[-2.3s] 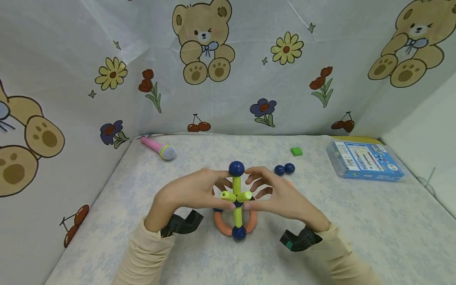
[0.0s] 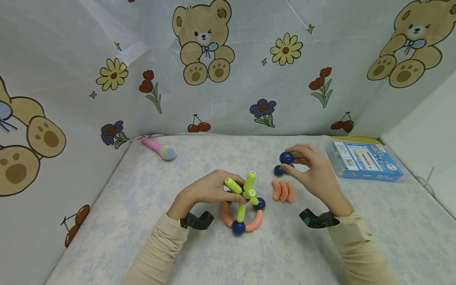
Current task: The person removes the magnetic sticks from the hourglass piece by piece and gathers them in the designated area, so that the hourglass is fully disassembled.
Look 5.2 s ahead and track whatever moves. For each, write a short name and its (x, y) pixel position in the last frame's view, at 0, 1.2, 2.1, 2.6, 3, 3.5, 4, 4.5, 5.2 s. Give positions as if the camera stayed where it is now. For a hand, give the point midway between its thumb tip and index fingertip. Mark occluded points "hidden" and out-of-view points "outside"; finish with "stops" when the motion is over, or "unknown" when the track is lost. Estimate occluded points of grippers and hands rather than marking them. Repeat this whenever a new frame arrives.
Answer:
dark blue magnetic ball: (286, 158) (300, 170) stops
lime green magnetic stick: (250, 180) (249, 179) (250, 177) (250, 178) (251, 178) (250, 179) (270, 188) (277, 209) (277, 214)
right hand: (288, 159) (305, 168) (262, 173) (253, 179) (252, 181) (253, 179) (273, 187) (278, 211) (277, 216)

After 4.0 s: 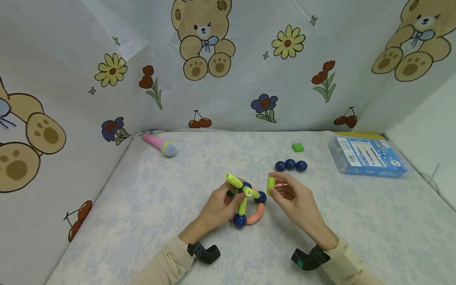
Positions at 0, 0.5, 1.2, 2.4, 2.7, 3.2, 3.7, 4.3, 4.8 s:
lime green magnetic stick: (271, 185) (277, 205) (277, 211) (276, 215) stops
lime green magnetic stick: (248, 192) (248, 191) (247, 190) (244, 190) (245, 182) (249, 177) (250, 179) (258, 180) (274, 197)
right hand: (273, 183) (278, 207) (277, 212) (248, 196) (250, 184) (255, 178) (253, 179) (261, 180) (275, 197)

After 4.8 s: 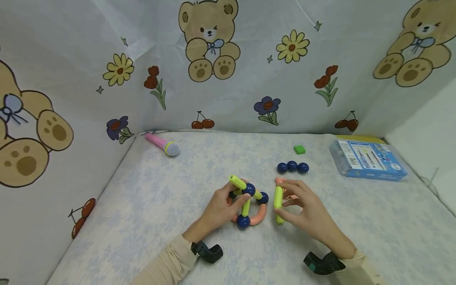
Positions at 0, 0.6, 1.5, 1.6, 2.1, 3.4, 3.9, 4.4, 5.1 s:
lime green magnetic stick: (278, 197) (292, 209) (288, 212) (290, 218) stops
lime green magnetic stick: (238, 182) (239, 181) (239, 181) (238, 181) (239, 182) (247, 181) (254, 178) (254, 180) (262, 182)
right hand: (278, 197) (292, 213) (287, 213) (287, 210) (277, 193) (246, 184) (253, 182) (254, 181) (260, 185)

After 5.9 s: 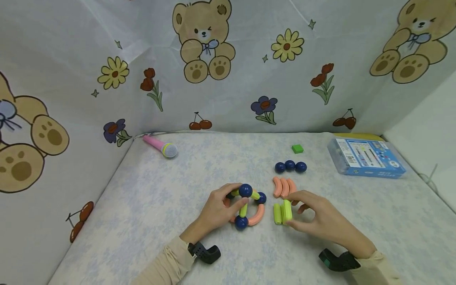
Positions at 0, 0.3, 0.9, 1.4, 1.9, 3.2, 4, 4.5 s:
left hand: (249, 194) (249, 195) (249, 194) (235, 191) (237, 198) stops
right hand: (288, 212) (294, 215) (292, 217) (289, 206) (253, 196) (245, 199) (247, 193) (243, 195)

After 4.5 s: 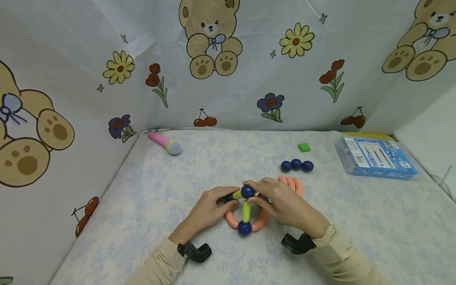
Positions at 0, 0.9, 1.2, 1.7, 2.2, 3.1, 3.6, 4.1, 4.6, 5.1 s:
dark blue magnetic ball: (247, 191) (301, 156) (316, 159) (322, 166) stops
lime green magnetic stick: (254, 199) (253, 198) (253, 198) (253, 198) (253, 198) (252, 197) (253, 197) (256, 193) (263, 184) (288, 197)
right hand: (249, 194) (304, 157) (320, 158) (326, 164) (324, 164) (267, 188) (256, 200) (259, 197) (265, 186) (290, 200)

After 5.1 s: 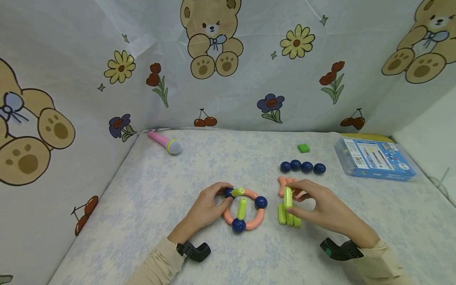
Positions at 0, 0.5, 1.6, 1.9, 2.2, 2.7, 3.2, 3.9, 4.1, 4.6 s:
lime green magnetic stick: (288, 198) (306, 216) stops
lime green magnetic stick: (242, 209) (245, 209) (248, 205) (251, 205) (254, 205) (259, 201) (282, 203) (319, 217) (315, 220) (313, 219)
right hand: (289, 200) (307, 216) (261, 209) (251, 207) (253, 206) (260, 202) (283, 206) (317, 218) (316, 221) (309, 219)

